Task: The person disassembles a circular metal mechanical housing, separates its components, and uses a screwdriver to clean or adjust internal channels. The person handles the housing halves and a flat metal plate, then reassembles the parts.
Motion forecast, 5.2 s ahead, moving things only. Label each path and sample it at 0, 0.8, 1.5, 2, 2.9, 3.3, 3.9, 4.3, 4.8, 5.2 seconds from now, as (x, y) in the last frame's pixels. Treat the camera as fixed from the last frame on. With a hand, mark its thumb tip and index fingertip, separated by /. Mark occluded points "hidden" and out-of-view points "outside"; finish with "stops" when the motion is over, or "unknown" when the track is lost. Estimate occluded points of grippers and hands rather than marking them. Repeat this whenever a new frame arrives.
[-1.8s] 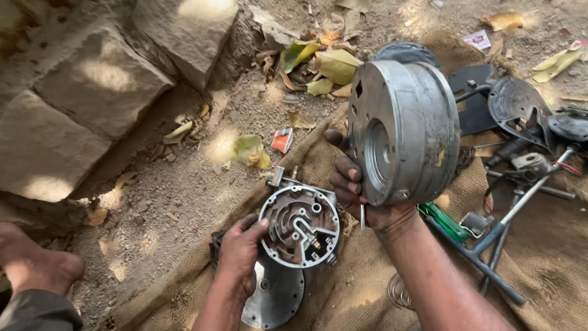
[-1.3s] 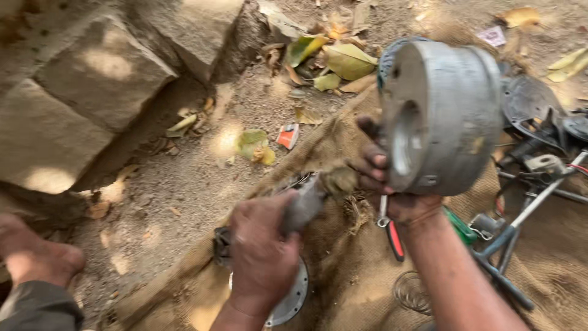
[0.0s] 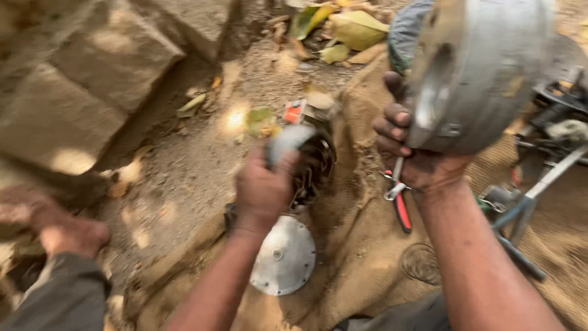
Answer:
round metal housing body with brass fittings: (303, 161) (356, 191) stops
round housing section with internal levers: (450, 78) (308, 117) (243, 171) (283, 185) (317, 186) (324, 186) (330, 180) stops
round housing section with concentric grooves: (507, 72) (325, 112) (334, 139) (363, 103) (357, 106) stops
round embossed Vialle cover: (539, 64) (352, 102) (343, 129) (375, 93) (367, 99) (368, 98) (367, 100) stops
yellow-handled screwdriver: (399, 167) (372, 178) hidden hidden hidden hidden hidden hidden hidden hidden
left hand: (288, 159)/(277, 153) (249, 148)/(287, 138) (219, 197)/(231, 183) (250, 201)/(263, 190) (327, 207)/(269, 177) (354, 233)/(294, 181) (356, 231)/(297, 163) (354, 229)/(291, 177) (336, 234)/(314, 201) (331, 230)/(326, 220)
right hand: (469, 95)/(390, 92) (380, 95)/(357, 97) (361, 115)/(352, 114) (399, 88)/(383, 82) (389, 91)/(377, 83) (391, 92)/(378, 81) (390, 93)/(379, 81) (387, 95)/(377, 83) stops

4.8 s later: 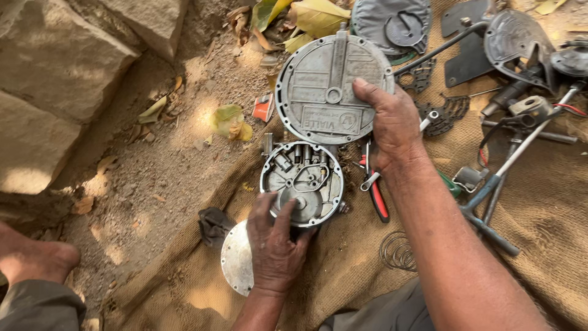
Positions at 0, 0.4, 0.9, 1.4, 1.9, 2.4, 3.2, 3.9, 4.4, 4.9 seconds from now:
round housing section with internal levers: (302, 184) (301, 184) (286, 189) stops
round housing section with concentric grooves: (328, 94) (327, 95) (313, 101) (282, 140) (256, 179) (259, 182) (222, 201) (212, 223) (206, 222) (210, 251)
round embossed Vialle cover: (336, 88) (337, 90) (322, 95) (297, 134) (363, 92) (358, 89) (364, 87) (359, 90) stops
left hand: (319, 229)/(294, 197) (314, 226)/(308, 216) (304, 209)/(283, 191) (244, 169)/(257, 160) (217, 204)/(228, 194) (220, 206)/(232, 197) (188, 229)/(204, 217) (180, 251)/(196, 236) (177, 245)/(181, 238) (238, 286)/(229, 275)
right hand: (359, 82)/(350, 71) (356, 83)/(346, 69) (347, 83)/(332, 75) (313, 111)/(302, 106) (387, 73)/(386, 61) (386, 74)/(385, 59) (394, 73)/(391, 62) (387, 77)/(387, 63) (387, 77)/(385, 65) (383, 79)/(384, 67)

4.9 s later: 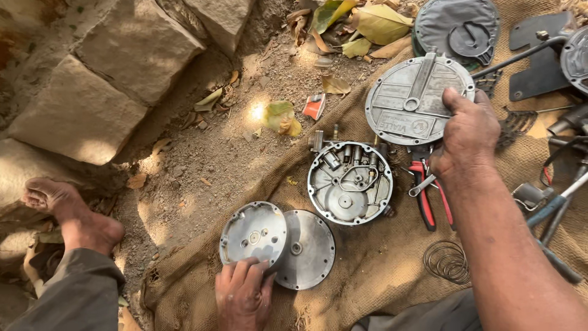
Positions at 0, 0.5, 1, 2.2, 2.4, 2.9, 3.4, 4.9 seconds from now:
round metal housing body with brass fittings: (380, 187) (380, 187) (380, 187) (380, 187) (380, 187) (380, 187) (354, 192) (309, 140)
round housing section with internal levers: (350, 183) (350, 183) (350, 183) (350, 183) (350, 183) (350, 183) hidden (326, 157)
round housing section with concentric grooves: (254, 237) (260, 235) (255, 233) (225, 261) stops
round embossed Vialle cover: (419, 100) (419, 103) (420, 99) (344, 144) (331, 163) (344, 184) (354, 189) (345, 172)
yellow-handled screwdriver: hidden hidden hidden (366, 74) (421, 105) (423, 100) (397, 121) (396, 123)
left hand: (274, 275)/(267, 263) (277, 274)/(269, 262) (273, 268)/(262, 244) (298, 169)/(302, 156) (293, 166)/(302, 160) (314, 183)/(312, 176) (322, 177)/(310, 170) (330, 186)/(299, 148)
right hand: (451, 89)/(452, 76) (447, 90)/(445, 75) (455, 84)/(454, 70) (385, 100)/(362, 101) (396, 90)/(390, 97) (397, 104)/(398, 106) (373, 146)/(393, 132) (387, 147)/(380, 106)

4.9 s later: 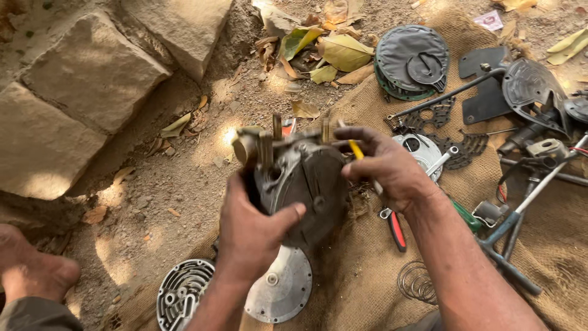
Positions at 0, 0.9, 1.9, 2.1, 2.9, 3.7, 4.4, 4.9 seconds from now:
round metal housing body with brass fittings: (276, 170) (332, 222) stops
round housing section with concentric grooves: (187, 295) (187, 295) (187, 295) (187, 295) (199, 298) (181, 292) (237, 246) (247, 243)
yellow-handled screwdriver: (356, 150) (408, 119) (396, 123) (396, 124) (392, 126) (390, 124) (385, 129) (389, 126)
left hand: (299, 211)/(267, 176) (357, 278)/(356, 242) (341, 270)/(322, 203) (320, 288)/(266, 231) (242, 308)/(208, 306) (193, 289)/(180, 267) (169, 257)/(225, 220) (171, 254)/(233, 216)
right hand: (349, 172)/(341, 135) (386, 134)/(394, 106) (377, 139)/(379, 116) (379, 136)/(381, 115) (372, 139)/(374, 119) (375, 136)/(376, 119) (369, 140)/(370, 123) (373, 137)/(374, 119)

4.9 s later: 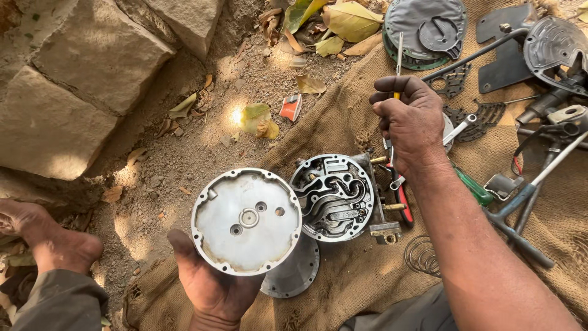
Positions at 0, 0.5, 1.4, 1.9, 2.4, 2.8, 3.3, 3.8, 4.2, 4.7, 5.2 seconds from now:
round housing section with concentric grooves: (246, 221) (265, 217) (324, 197) (330, 197) (331, 196) (331, 199) (334, 196) (334, 198) stops
yellow-handled screwdriver: (397, 93) (396, 93) (393, 97) (390, 95) (392, 95) (392, 98) (370, 118) (347, 118) (338, 125) (337, 131) (336, 132)
left hand: (168, 232)/(230, 193) (209, 219)/(245, 198) (354, 250)/(306, 161) (369, 245)/(317, 157) (361, 255)/(325, 162) (361, 263)/(293, 175) (350, 262)/(283, 176) (340, 263)/(278, 174) (352, 264)/(285, 183) (346, 261)/(277, 186) (346, 259)/(277, 188)
right hand: (379, 106)/(380, 86) (377, 106)/(377, 87) (372, 108)/(372, 88) (374, 108)/(373, 89) (375, 107)/(376, 89) (375, 110)/(374, 90) (346, 125)/(345, 124) (331, 149)/(343, 145) (329, 163)/(333, 152) stops

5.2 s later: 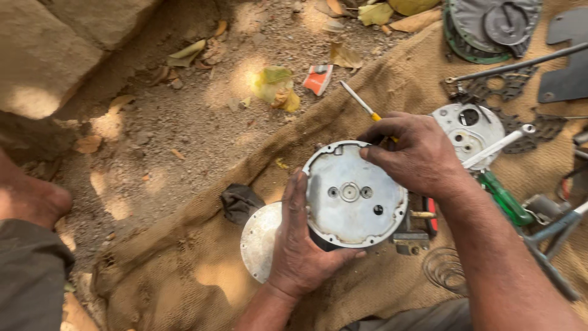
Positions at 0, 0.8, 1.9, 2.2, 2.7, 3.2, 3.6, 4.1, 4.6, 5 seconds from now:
round housing section with concentric grooves: (353, 194) (352, 195) (354, 178) (354, 178) (354, 178) (354, 178) (354, 178) (354, 178) hidden hidden
flat round metal plate: (266, 243) (266, 243) (266, 243) (299, 224) (295, 223) (293, 217) (289, 215) (266, 245) (357, 176) (359, 172)
yellow-handled screwdriver: (375, 116) (409, 100) (526, 95) (505, 92) (477, 111) (468, 112) (457, 107) (476, 82) (468, 81) (467, 76)
left hand: (364, 259)/(301, 171) (356, 263)/(289, 176) (336, 329)/(296, 239) (321, 279)/(276, 220) (343, 267)/(271, 199) (343, 247)/(269, 196) (338, 237)/(265, 197) (314, 270)/(235, 213) (398, 233)/(355, 130) (408, 225)/(354, 126)
right hand: (365, 153)/(365, 138) (379, 117)/(382, 114) (494, 93)/(496, 87) (480, 89)/(482, 87) (476, 81)/(476, 79) (474, 79)/(470, 75) (440, 93)/(442, 87) (446, 87)/(446, 82) (439, 87)/(440, 82) (435, 87)/(438, 82)

